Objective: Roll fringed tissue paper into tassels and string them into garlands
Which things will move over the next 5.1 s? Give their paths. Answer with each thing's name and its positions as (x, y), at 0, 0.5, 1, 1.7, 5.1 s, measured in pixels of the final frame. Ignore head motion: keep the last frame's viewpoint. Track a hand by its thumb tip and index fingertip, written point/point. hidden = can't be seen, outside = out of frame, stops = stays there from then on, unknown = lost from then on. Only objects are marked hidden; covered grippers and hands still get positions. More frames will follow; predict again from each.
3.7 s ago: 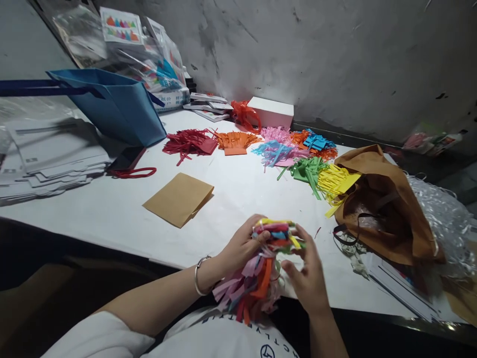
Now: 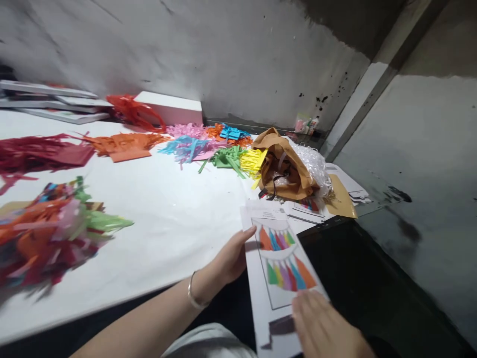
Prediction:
white printed garland packaging sleeve: (282, 278) (151, 301) (135, 291) (154, 275) (124, 285)
left hand: (260, 229)/(271, 229) (132, 273)/(161, 254) (122, 279)/(154, 264) (143, 258)/(170, 251) unknown
right hand: (313, 324)/(291, 315) (199, 261)/(224, 225) (189, 234)/(174, 226) (193, 241)/(185, 229) (162, 236)/(159, 240)

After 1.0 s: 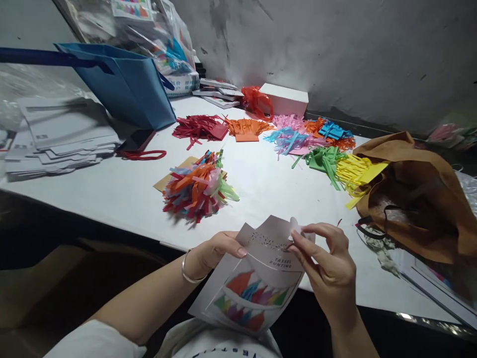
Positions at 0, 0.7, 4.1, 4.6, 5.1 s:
white printed garland packaging sleeve: (252, 278) (262, 267) (239, 257) (224, 255) (215, 242)
left hand: (243, 256)/(264, 255) (257, 243)/(272, 244) unknown
right hand: (298, 242)/(293, 230) (297, 250)/(295, 234) (271, 227)/(266, 228) (253, 215)/(250, 230) (304, 230)/(309, 250)

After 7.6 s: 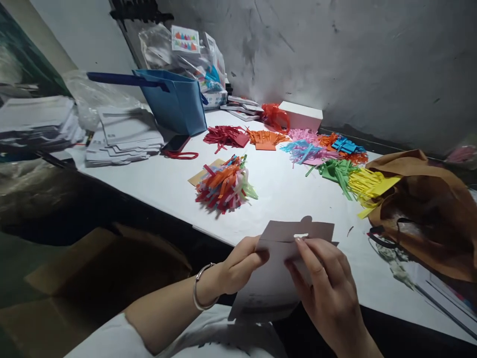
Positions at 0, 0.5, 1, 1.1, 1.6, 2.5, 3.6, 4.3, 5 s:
white printed garland packaging sleeve: (277, 271) (306, 262) (297, 279) (288, 267) (294, 248) (295, 273) (293, 265) (291, 261) (296, 264)
left hand: (269, 253)/(277, 262) (291, 287)/(288, 237) (280, 267)/(288, 252) (271, 253)/(274, 243) (275, 246)/(272, 238) (269, 243)/(262, 238) (266, 239)/(260, 237) (267, 236)/(257, 236) (268, 240)/(260, 240)
right hand: (296, 264)/(296, 244) (302, 271)/(320, 290) (332, 278)/(330, 268) (348, 284)/(375, 252) (303, 273)/(303, 263) (322, 284)/(335, 285) (324, 276)/(335, 286) (323, 264)/(329, 270) (328, 262)/(332, 262)

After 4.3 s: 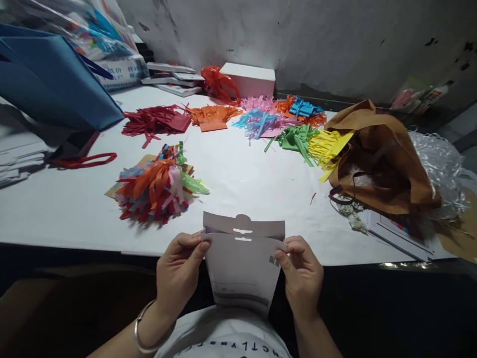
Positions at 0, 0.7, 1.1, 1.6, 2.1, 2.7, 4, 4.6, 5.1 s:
white printed garland packaging sleeve: (242, 263) (248, 264) (255, 268) (255, 268) (255, 273) (242, 275) (245, 267) stops
left hand: (208, 243)/(201, 244) (211, 247)/(204, 249) (218, 249)/(220, 253) (217, 249)/(223, 242) (221, 247)/(227, 253) (216, 249)/(236, 258) (246, 228)/(245, 236) (249, 227)/(246, 236) (252, 226)/(242, 238)
right hand: (279, 253)/(284, 257) (283, 249)/(290, 245) (294, 252)/(306, 250) (293, 255)/(308, 252) (295, 253)/(309, 260) (294, 259)/(276, 257) (270, 239)/(280, 242) (278, 234)/(284, 237) (275, 234)/(285, 238)

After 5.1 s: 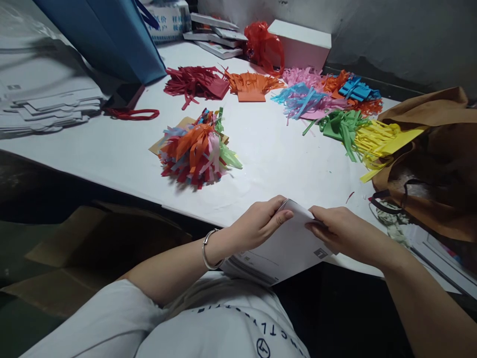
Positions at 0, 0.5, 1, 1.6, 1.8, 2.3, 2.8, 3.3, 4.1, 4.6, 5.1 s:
white printed garland packaging sleeve: (277, 247) (276, 250) (276, 249) (277, 249) (276, 249) (274, 249) (276, 250) (276, 252) (296, 261) (297, 280) (300, 275)
left hand: (293, 212)/(278, 221) (294, 215)/(282, 224) (290, 216)/(276, 225) (292, 215)/(279, 223) (293, 215)/(278, 223) (292, 215)/(278, 224) (292, 216)/(278, 224) (296, 215)/(280, 225) (340, 201)/(307, 218) (341, 214)/(320, 228) (332, 215)/(308, 225)
right hand: (310, 225)/(323, 232) (308, 227)/(321, 232) (307, 231)/(321, 236) (308, 230)/(322, 236) (310, 228)/(320, 235) (308, 228)/(318, 235) (313, 230)/(325, 235) (310, 230)/(319, 238) (357, 223)/(381, 234) (348, 245)/(356, 250) (337, 251)/(359, 259)

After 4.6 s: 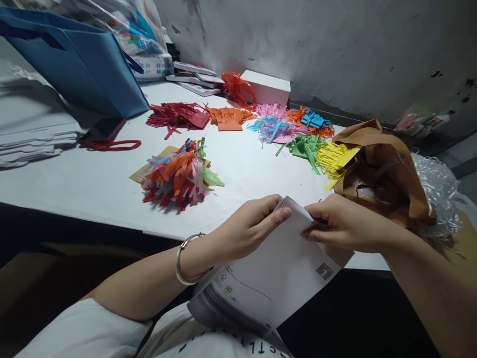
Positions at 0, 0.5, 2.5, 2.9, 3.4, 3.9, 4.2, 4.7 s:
white printed garland packaging sleeve: (270, 268) (271, 263) (75, 264) (81, 274) (160, 274) (205, 251) (208, 255) (208, 255)
brown paper envelope: (145, 170) (145, 170) (103, 67) (172, 205) (239, 226) (263, 238) (265, 247) (265, 247)
left hand: (292, 211)/(284, 226) (287, 213)/(275, 224) (66, 195)/(94, 205) (137, 191)/(155, 184) (219, 201)/(220, 211) (256, 213)/(259, 217) (257, 217)/(261, 222) (259, 214)/(259, 219)
right hand: (306, 236)/(312, 239) (297, 240)/(314, 244) (147, 57)/(146, 62) (153, 169)/(130, 159) (272, 210)/(268, 211) (270, 220)/(265, 218) (276, 218)/(273, 220) (280, 216)/(270, 213)

